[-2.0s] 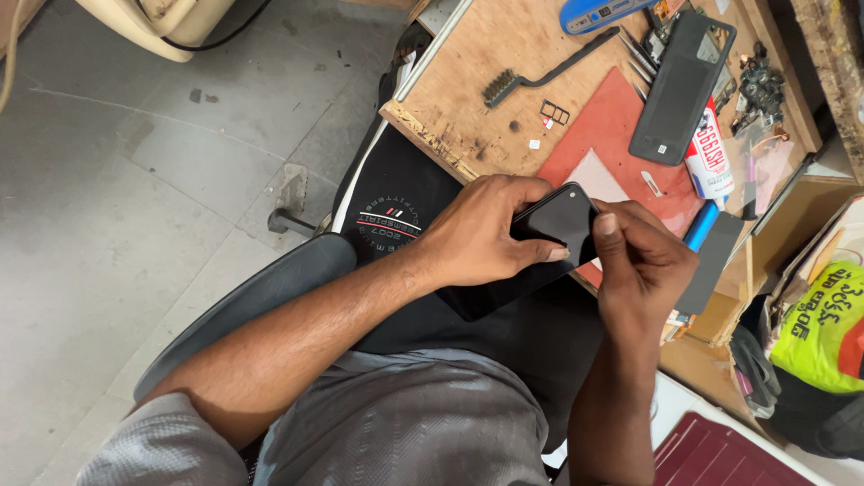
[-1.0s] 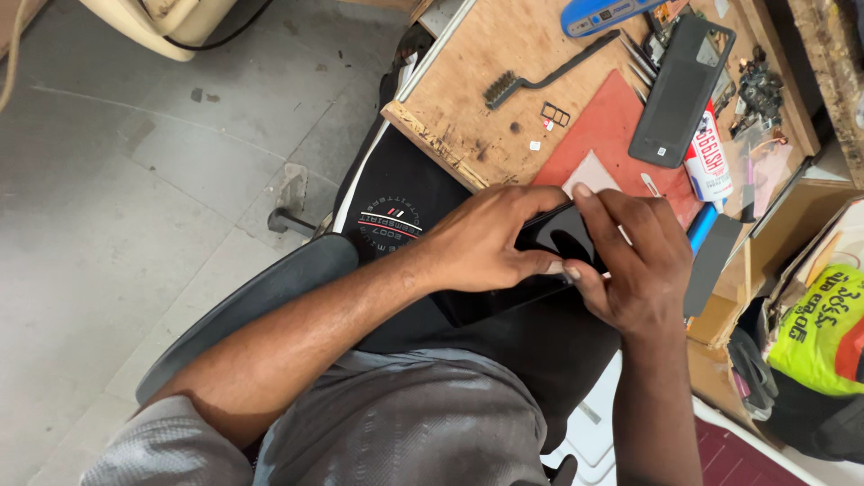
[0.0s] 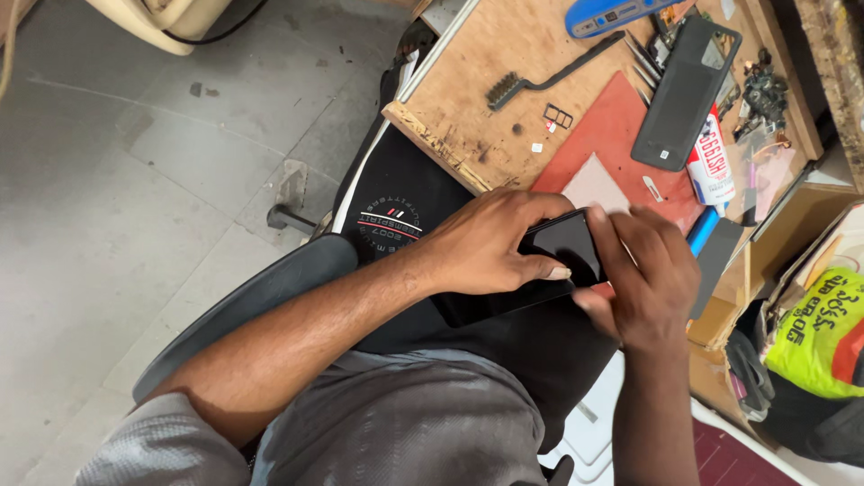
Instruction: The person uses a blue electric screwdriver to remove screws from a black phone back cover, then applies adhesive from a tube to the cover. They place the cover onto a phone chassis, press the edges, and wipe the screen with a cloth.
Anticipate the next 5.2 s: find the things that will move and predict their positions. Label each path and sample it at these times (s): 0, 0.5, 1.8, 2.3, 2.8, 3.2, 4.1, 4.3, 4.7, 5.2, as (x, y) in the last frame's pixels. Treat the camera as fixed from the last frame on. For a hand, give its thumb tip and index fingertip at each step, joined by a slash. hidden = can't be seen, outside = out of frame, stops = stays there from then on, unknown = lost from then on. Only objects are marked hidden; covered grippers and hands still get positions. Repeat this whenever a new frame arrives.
black smartphone: (522, 269) (522, 271) (517, 272) (518, 274) (515, 262) (519, 264) (530, 254) (537, 251) stops
left hand: (560, 277)/(567, 219) (560, 279)/(561, 232) (561, 282)/(566, 224) (565, 280)/(567, 230) (560, 270)/(556, 221) (563, 269)/(558, 223) (555, 256)/(539, 232) (556, 264)/(544, 237) stops
right hand: (565, 290)/(595, 216) (574, 299)/(600, 220) (562, 300)/(594, 222) (562, 305)/(595, 223) (550, 290)/(592, 208) (558, 299)/(599, 221) (571, 218)/(580, 211) (598, 201)/(594, 204) (587, 215)/(597, 208) (612, 229)/(618, 206)

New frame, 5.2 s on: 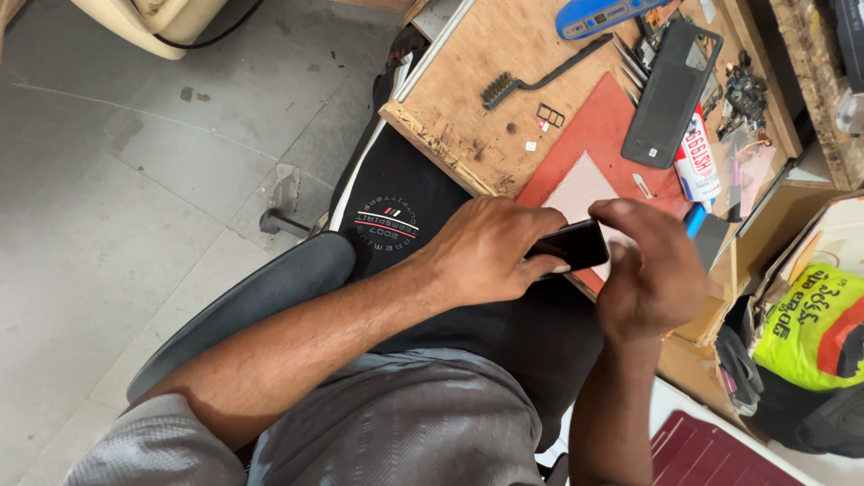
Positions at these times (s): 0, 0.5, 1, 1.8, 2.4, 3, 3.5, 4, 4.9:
black smartphone: (537, 255) (521, 267) (519, 271) (518, 262) (515, 271) (520, 266) (554, 233) (559, 252) (567, 256)
left hand: (560, 266)/(546, 240) (563, 271)/(549, 238) (566, 271)/(546, 241) (561, 262)/(539, 234) (560, 265)/(535, 234) (557, 267)/(538, 242) (567, 221)/(541, 198) (549, 173)/(554, 175) (556, 182)/(544, 189)
right hand: (611, 227)/(617, 205) (556, 275)/(594, 221) (551, 280)/(587, 213) (561, 298)/(595, 224) (545, 270)/(576, 196) (606, 242)/(638, 205) (545, 244)/(566, 223) (567, 253)/(576, 227) (574, 261)/(591, 231)

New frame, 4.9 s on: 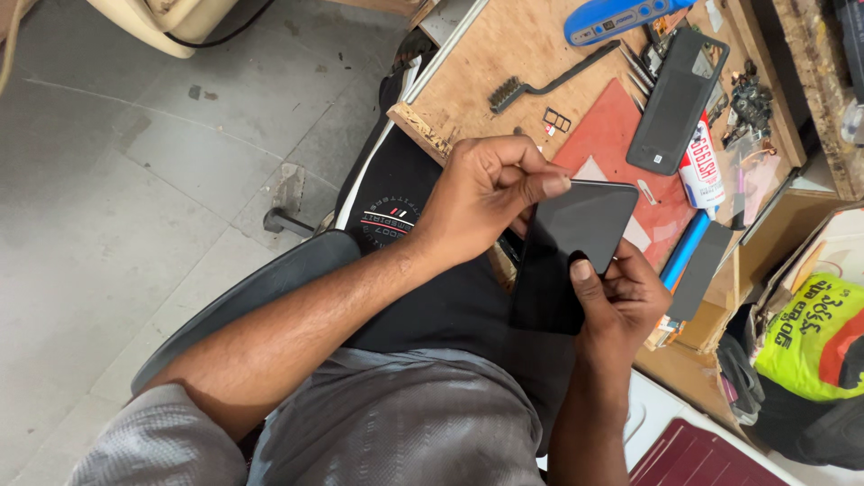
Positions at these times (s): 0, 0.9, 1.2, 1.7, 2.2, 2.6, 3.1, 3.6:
black smartphone: (571, 255) (564, 254) (558, 256) (553, 265) (557, 264) (544, 268) (556, 261) (546, 251)
left hand: (561, 181)/(549, 187) (547, 163)/(544, 181) (565, 193)/(572, 192) (576, 222)/(542, 225) (566, 209)/(571, 215) (566, 205)/(566, 218) (581, 232)/(580, 222) (578, 221)/(576, 207)
right hand: (577, 260)/(595, 231) (572, 259)/(591, 231) (564, 262)/(583, 234) (555, 266)/(578, 244) (566, 266)/(586, 242) (552, 269)/(567, 247) (576, 264)/(588, 234) (556, 245)/(620, 200)

